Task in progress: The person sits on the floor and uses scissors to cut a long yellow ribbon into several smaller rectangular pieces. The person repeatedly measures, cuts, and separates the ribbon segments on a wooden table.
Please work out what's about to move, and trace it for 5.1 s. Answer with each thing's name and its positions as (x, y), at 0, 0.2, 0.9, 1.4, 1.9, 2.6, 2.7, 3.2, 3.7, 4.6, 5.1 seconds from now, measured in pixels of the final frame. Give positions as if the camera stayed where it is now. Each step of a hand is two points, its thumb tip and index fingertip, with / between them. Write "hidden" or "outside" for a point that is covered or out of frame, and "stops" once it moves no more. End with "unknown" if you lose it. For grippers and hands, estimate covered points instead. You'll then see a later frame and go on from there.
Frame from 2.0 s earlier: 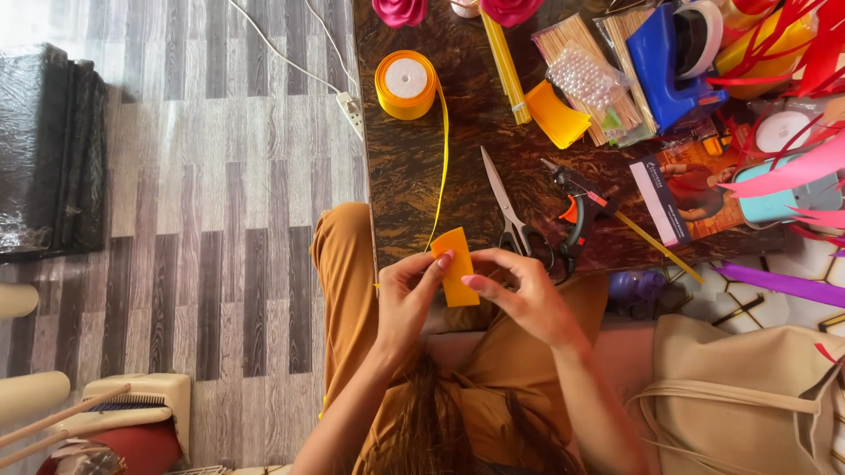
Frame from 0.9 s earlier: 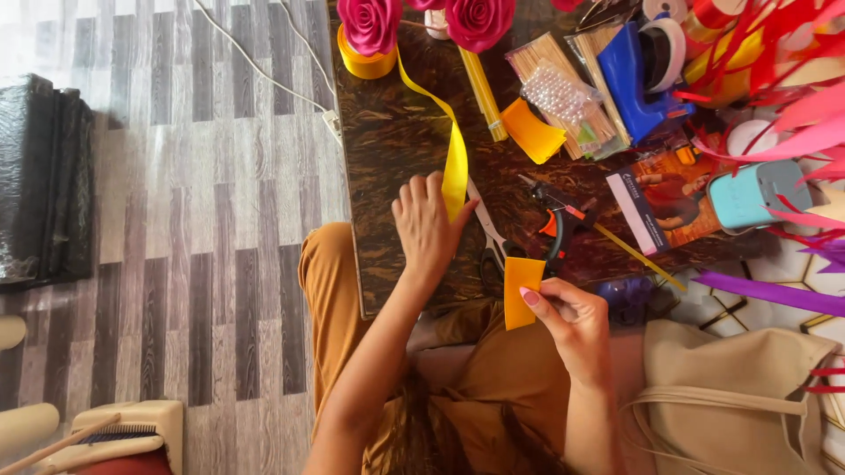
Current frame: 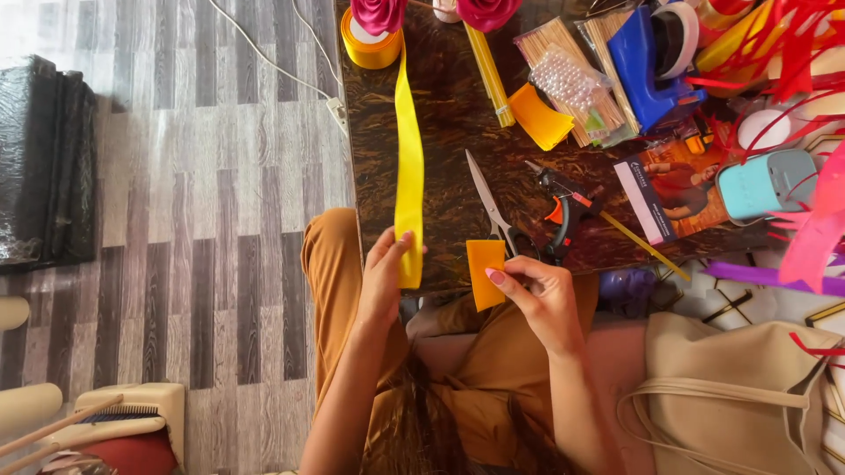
orange-yellow ribbon piece: (486, 273) (472, 261) (436, 246) (442, 249) (443, 251) (438, 255) (438, 252) (440, 260) stops
left hand: (407, 234)/(412, 227) (431, 244)/(434, 237) (417, 249)/(439, 248) (432, 259)/(445, 243) (436, 263)/(446, 244) (438, 267)/(445, 245) (437, 269)/(443, 249) (439, 274)/(447, 253) (436, 275)/(443, 255) (438, 277)/(443, 257) (437, 278)/(429, 247)
right hand: (489, 274)/(494, 288) (473, 260)/(481, 274) (439, 245)/(446, 249) (443, 247)/(449, 255) (444, 251)/(450, 254) (440, 253)/(447, 253) (441, 251)/(451, 242) (451, 241)/(457, 239) (448, 237)/(452, 242) (437, 240)/(445, 239) (441, 237)/(439, 243)

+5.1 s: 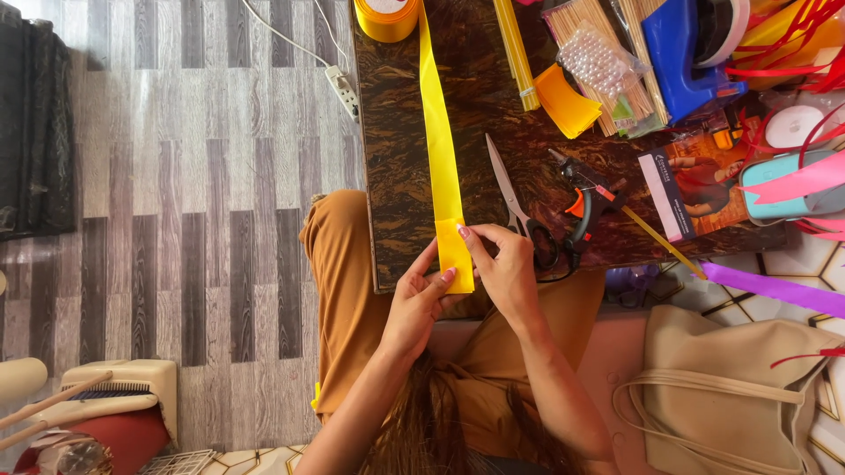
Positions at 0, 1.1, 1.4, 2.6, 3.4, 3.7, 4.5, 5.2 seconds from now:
black-handled scissors: (516, 210) (516, 210) (516, 210) (516, 210) (516, 210) (520, 215) (536, 272) (503, 246)
orange-yellow ribbon piece: (454, 256) (459, 257) (459, 258) (458, 256) (456, 263) (441, 265) (436, 270) (437, 275)
left hand: (452, 270)/(443, 235) (448, 235)/(458, 227) (449, 235)/(457, 228) (449, 233)/(462, 222) (450, 235)/(462, 230) (438, 236)/(449, 232) (434, 240)/(446, 240) (433, 245)/(450, 246)
right hand: (461, 228)/(457, 233) (460, 227)/(457, 232) (459, 229)/(458, 234) (475, 275)/(475, 278) (518, 265)/(528, 256) (524, 261)/(547, 242) (559, 306)/(564, 291) (529, 283)/(560, 265)

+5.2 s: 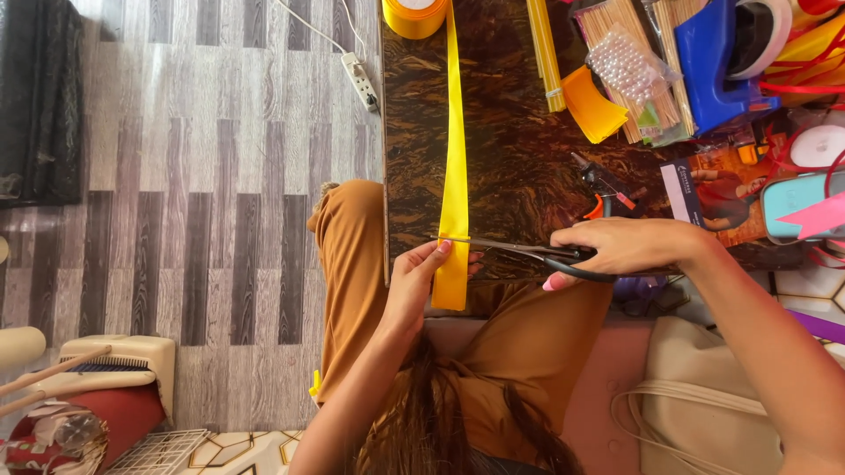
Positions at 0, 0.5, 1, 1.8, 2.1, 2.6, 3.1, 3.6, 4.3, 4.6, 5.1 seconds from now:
black-handled scissors: (522, 248) (526, 243) (524, 241) (526, 245) (523, 244) (520, 243) (516, 243) (513, 242) (511, 244) (512, 238) (555, 209)
right hand: (546, 287)/(578, 271) (542, 264)/(569, 265) (543, 263)/(566, 266) (543, 265)/(564, 269) (539, 269)/(563, 269) (533, 266)/(558, 267) (528, 267)/(555, 267) (526, 266)/(553, 265) (519, 269)/(544, 267) (527, 265)/(549, 261) (554, 246)/(574, 232)

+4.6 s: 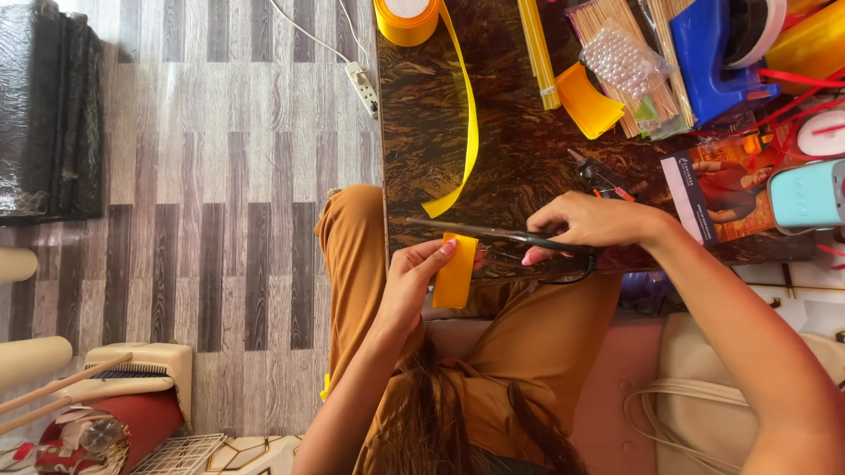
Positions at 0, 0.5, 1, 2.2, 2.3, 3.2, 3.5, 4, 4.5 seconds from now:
black-handled scissors: (502, 234) (548, 205) (524, 236) stops
orange-yellow ribbon piece: (454, 270) (453, 262) (492, 254) (591, 99) stops
yellow ribbon piece: hidden hidden hidden (473, 239) (479, 240) (551, 216) (510, 185) (485, 182) (476, 196)
left hand: (460, 242)/(476, 243) (451, 235)/(469, 229) (492, 231)/(500, 222) (453, 207)/(472, 199) (459, 206)/(472, 195) (485, 206)/(476, 173) (473, 209)/(482, 204) (500, 243)/(492, 229) (456, 206)/(480, 221)
right hand: (524, 262)/(547, 258) (554, 243)/(574, 229) (491, 261)/(495, 240) (612, 90)/(619, 49) (573, 133)/(573, 118) (546, 226)/(547, 228) (503, 198)/(504, 193) (484, 192)/(485, 191) (474, 202)/(477, 201)

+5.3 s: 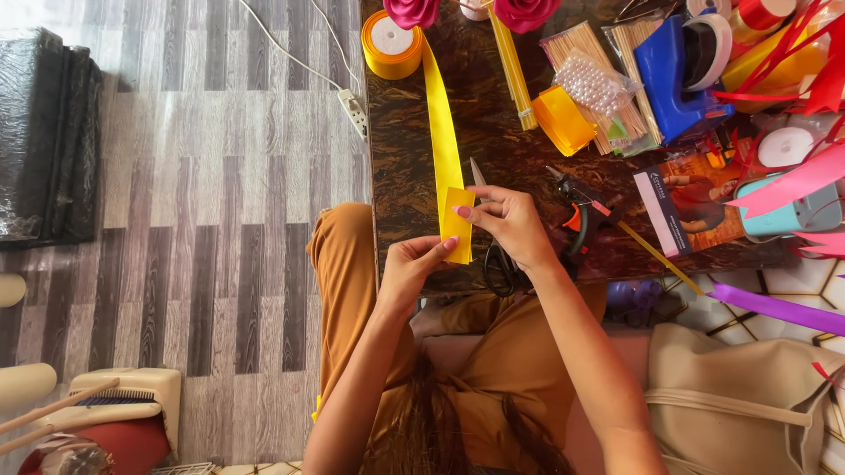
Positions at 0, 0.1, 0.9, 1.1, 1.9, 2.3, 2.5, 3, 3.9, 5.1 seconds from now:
yellow ribbon piece: (458, 224) (457, 225) (457, 227) (456, 227) (458, 229) (498, 181) (453, 214) (452, 234) stops
right hand: (455, 210)/(460, 193) (452, 207)/(456, 202) (450, 214)/(455, 207) (450, 215)/(455, 208) (449, 218)/(455, 210) (501, 178)/(505, 174) (474, 217)/(454, 209) (477, 250)/(458, 244) (446, 225)/(453, 224) (447, 222)/(455, 225)

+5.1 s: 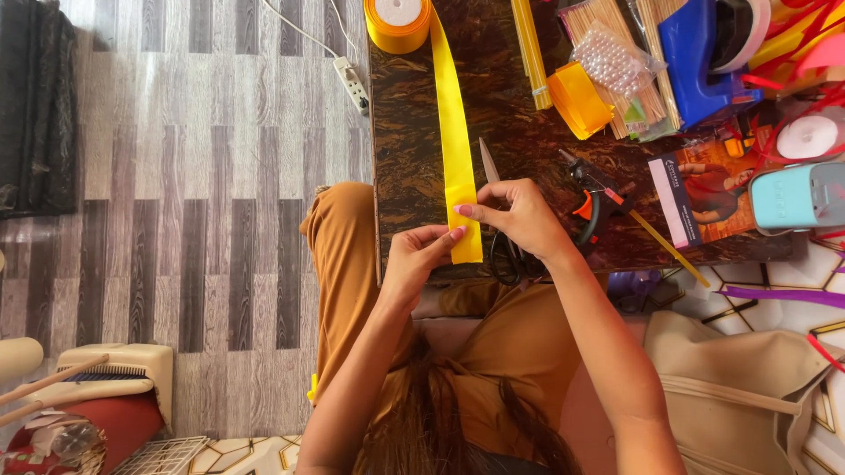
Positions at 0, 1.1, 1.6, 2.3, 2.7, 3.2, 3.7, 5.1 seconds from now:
roll of yellow ribbon: (397, 20) (400, 32) (404, 43) (401, 45) stops
black-handled scissors: (498, 199) (498, 199) (521, 287) (467, 286) (421, 274) (402, 269) (403, 273) (413, 283)
yellow ribbon piece: (463, 223) (456, 264) (439, 294) (396, 304) (391, 304) (386, 304) stops
left hand: (465, 230)/(465, 230) (453, 249)/(451, 262) (442, 280)/(439, 291) (394, 288)/(393, 300) (386, 288)/(383, 300) (384, 287)/(383, 297) (383, 287)/(382, 298) (380, 292)/(377, 302)
right hand: (455, 206)/(463, 210) (513, 279)/(536, 258) (525, 323)/(534, 308) (529, 303)/(535, 312) (487, 287)/(507, 299) (480, 286)/(504, 295) (481, 285)/(505, 298) (483, 291)/(507, 302)

